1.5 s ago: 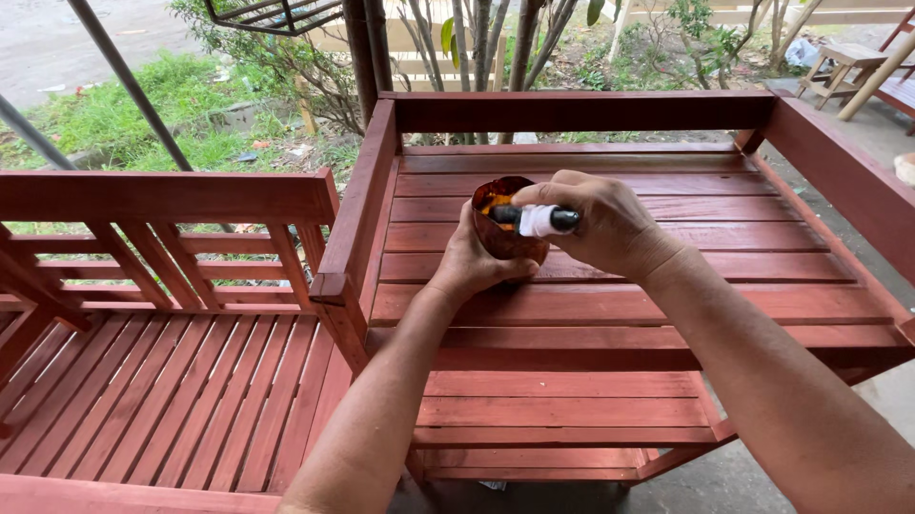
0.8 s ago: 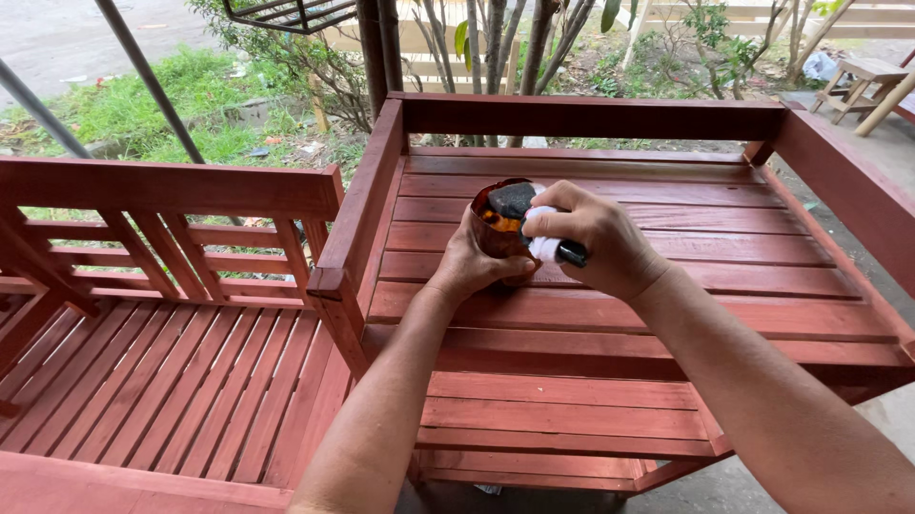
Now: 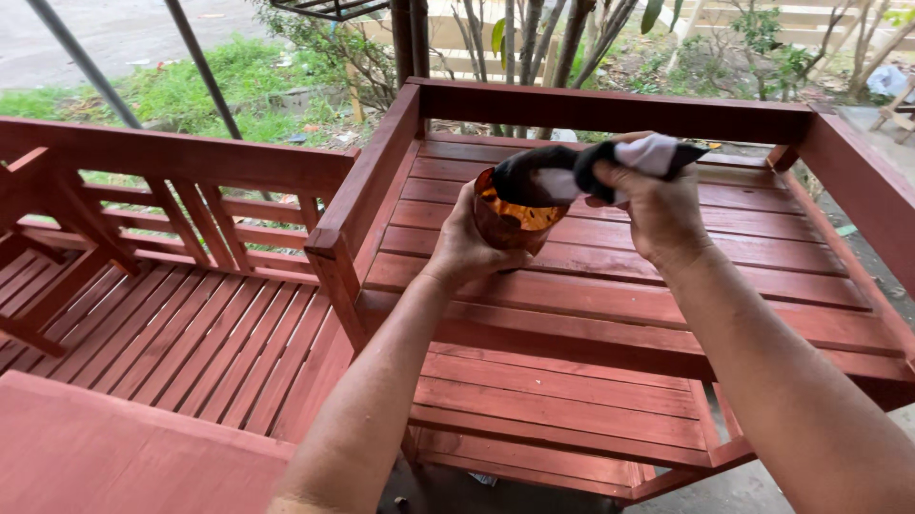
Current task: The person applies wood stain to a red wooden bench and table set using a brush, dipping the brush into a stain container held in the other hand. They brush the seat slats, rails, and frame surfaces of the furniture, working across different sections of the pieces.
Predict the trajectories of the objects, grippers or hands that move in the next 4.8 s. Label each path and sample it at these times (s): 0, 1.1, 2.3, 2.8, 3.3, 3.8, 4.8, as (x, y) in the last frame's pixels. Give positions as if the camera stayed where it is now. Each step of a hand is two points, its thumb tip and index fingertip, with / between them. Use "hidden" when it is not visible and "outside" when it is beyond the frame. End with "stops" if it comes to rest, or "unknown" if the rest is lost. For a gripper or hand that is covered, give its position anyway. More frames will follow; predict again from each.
amber-stained plastic cup: (519, 214) (393, 144) (521, 196) (564, 208) (524, 207) (480, 192) (358, 182)
cloth-wrapped paintbrush: (598, 168) (494, 236) (704, 264) (878, 288) outside (754, 261) (461, 234)
left hand: (532, 257)/(498, 179) (425, 205)/(351, 112) (547, 246)/(482, 162) (595, 261)/(526, 176) (557, 262)/(489, 173) (510, 250)/(443, 153) (394, 245)/(309, 141)
right hand: (601, 167)/(608, 149) (500, 223)/(511, 220) (710, 252)/(727, 250) (877, 270)/(906, 274) outside (739, 253)/(759, 255) (457, 226)/(459, 230)

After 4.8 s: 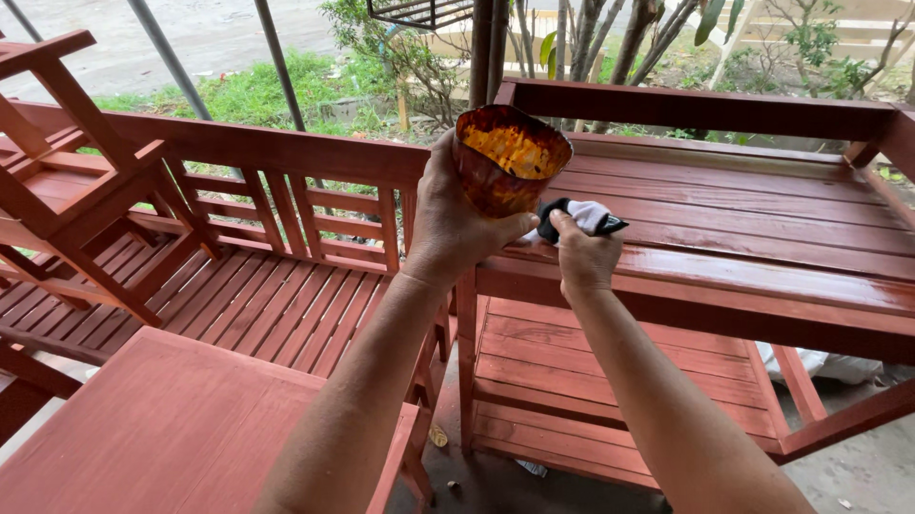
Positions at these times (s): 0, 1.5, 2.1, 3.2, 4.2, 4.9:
amber-stained plastic cup: (510, 161) (693, 202) (657, 184) (515, 158) (434, 119) (455, 113)
cloth-wrapped paintbrush: (560, 220) outside outside (540, 246) (572, 138) (609, 181)
left hand: (533, 215)/(475, 127) (712, 252)/(659, 167) (675, 236)/(621, 148) (541, 211)/(478, 126) (473, 168)/(395, 93) (490, 165)/(415, 88)
right hand: (557, 213)/(559, 216) outside outside (536, 237)/(540, 233) (575, 135)/(615, 127) (613, 173)/(626, 168)

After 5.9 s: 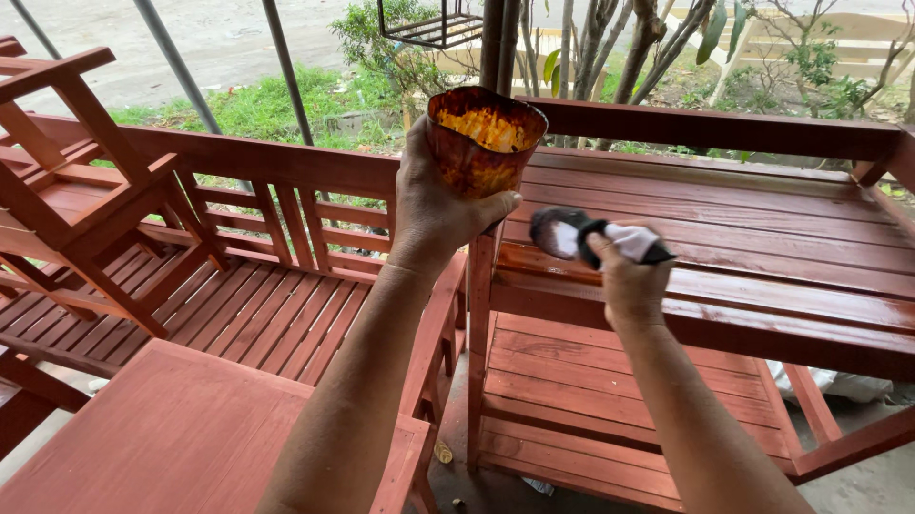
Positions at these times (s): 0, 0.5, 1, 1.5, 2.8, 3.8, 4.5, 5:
amber-stained plastic cup: (485, 143) (502, 159) (596, 169) (694, 179) (595, 161) (631, 168) (649, 167) (608, 143)
cloth-wrapped paintbrush: (596, 240) (540, 238) (718, 265) outside (629, 294) (772, 288) outside (785, 259)
left hand: (516, 196)/(446, 115) (535, 214)/(470, 131) (620, 224)/(563, 135) (714, 238)/(662, 143) (618, 218)/(553, 120) (646, 227)/(591, 134) (670, 223)/(614, 128) (622, 207)/(556, 100)
right hand: (598, 234)/(609, 231) (537, 250)/(534, 234) (726, 270)/(726, 252) outside (621, 287)/(636, 288) (771, 281)/(788, 277) outside (780, 269)/(777, 253)

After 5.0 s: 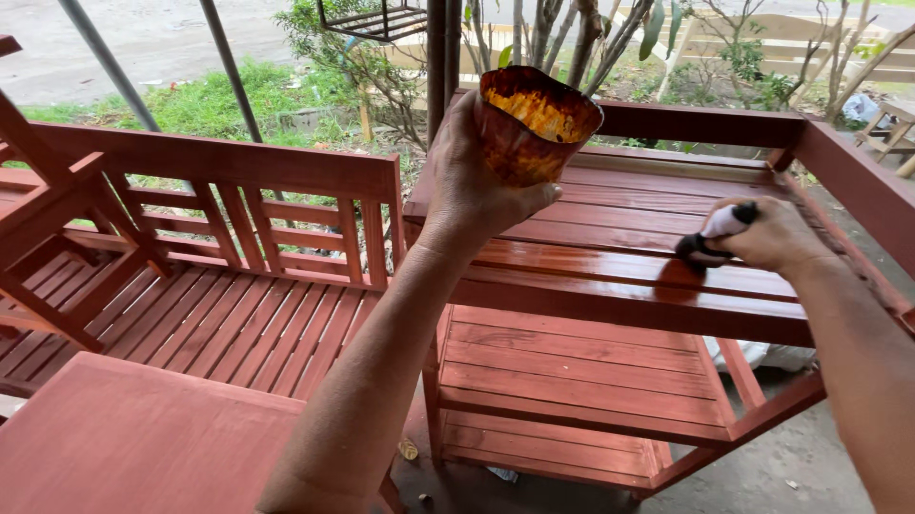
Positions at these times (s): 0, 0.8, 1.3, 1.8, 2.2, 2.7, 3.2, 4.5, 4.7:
amber-stained plastic cup: (536, 127) (467, 130) (556, 144) (649, 160) (621, 141) (568, 101) (538, 103) (589, 95) (566, 83)
cloth-wrapped paintbrush: (712, 237) (498, 204) (624, 222) (875, 248) (872, 239) (637, 229) (517, 215) (809, 217) (706, 207)
left hand: (554, 189)/(485, 84) (492, 185)/(431, 97) (577, 199)/(519, 106) (670, 214)/(611, 124) (636, 195)/(580, 106) (581, 162)/(523, 67) (554, 164)/(492, 69) (601, 153)/(549, 66) (579, 139)/(526, 51)
right hand: (708, 246)/(704, 231) (478, 201)/(483, 192) (619, 227)/(621, 212) (866, 251)/(868, 238) (866, 228)/(877, 226) (628, 224)/(642, 217) (492, 203)/(496, 201) (795, 208)/(816, 200) (696, 198)/(715, 190)

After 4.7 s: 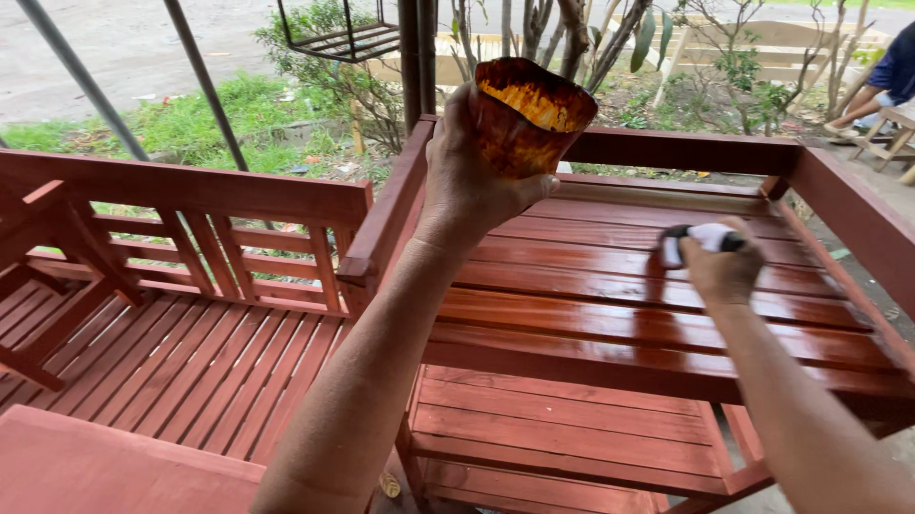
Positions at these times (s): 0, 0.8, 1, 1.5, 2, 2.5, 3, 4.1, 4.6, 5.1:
amber-stained plastic cup: (529, 119) (471, 117) (487, 118) (578, 125) (597, 125) (516, 92) (456, 81) (573, 102) (565, 94) (506, 76)
cloth-wrapped paintbrush: (696, 241) (482, 220) (491, 216) (662, 222) (817, 228) (586, 214) (461, 211) (727, 213) (792, 216) (596, 208)
left hand: (546, 179)/(483, 85) (493, 182)/(413, 78) (505, 185)/(430, 83) (590, 187)/(527, 93) (609, 183)/(548, 93) (535, 148)/(466, 56) (479, 141)/(407, 48) (586, 161)/(531, 71) (577, 151)/(522, 65) (520, 135)/(457, 49)
right hand: (684, 231)/(705, 223) (457, 203)/(464, 206) (455, 194)/(465, 201) (655, 212)/(671, 205) (801, 212)/(822, 220) (576, 205)/(592, 200) (449, 205)/(459, 205) (720, 201)/(738, 194) (784, 206)/(793, 205) (584, 206)/(597, 198)

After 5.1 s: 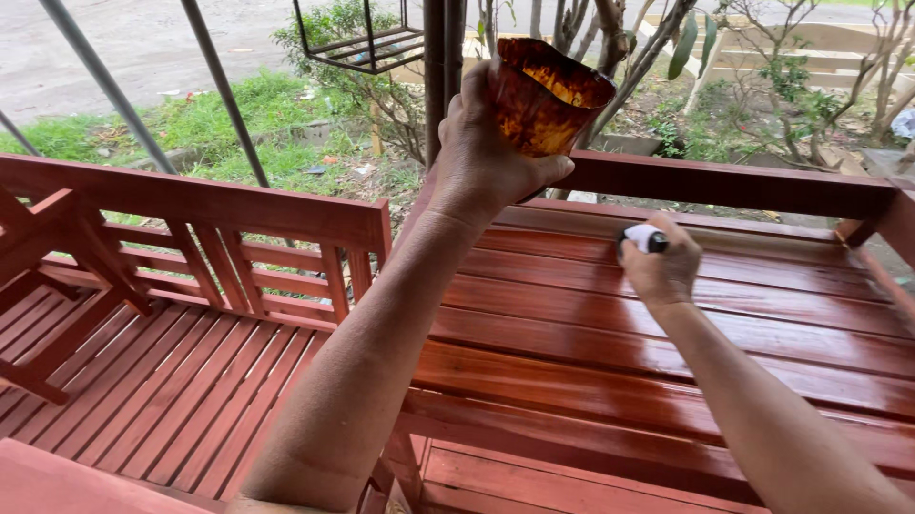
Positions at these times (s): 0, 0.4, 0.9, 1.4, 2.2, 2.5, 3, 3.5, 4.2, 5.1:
amber-stained plastic cup: (550, 99) (496, 104) (524, 82) (640, 115) (626, 91) (600, 73) (530, 72) (547, 66) (676, 112) (667, 87)
cloth-wrapped paintbrush: (639, 241) (511, 220) (510, 201) (697, 221) (786, 229) (682, 205) (507, 185) (524, 186) (776, 212) (822, 243)
left hand: (563, 166)/(494, 66) (513, 170)/(444, 65) (537, 151)/(458, 35) (641, 181)/(584, 75) (629, 157)/(573, 56) (602, 143)/(547, 39) (536, 140)/(473, 32) (551, 135)/(489, 26) (671, 177)/(627, 75) (665, 155)/(618, 51)
right hand: (625, 238)/(641, 231) (503, 213)/(513, 209) (490, 186)/(504, 178) (694, 208)/(710, 204) (769, 228)/(772, 212) (669, 212)/(666, 199) (492, 188)/(491, 179) (520, 181)/(515, 160) (760, 213)/(766, 206) (798, 231)/(806, 223)

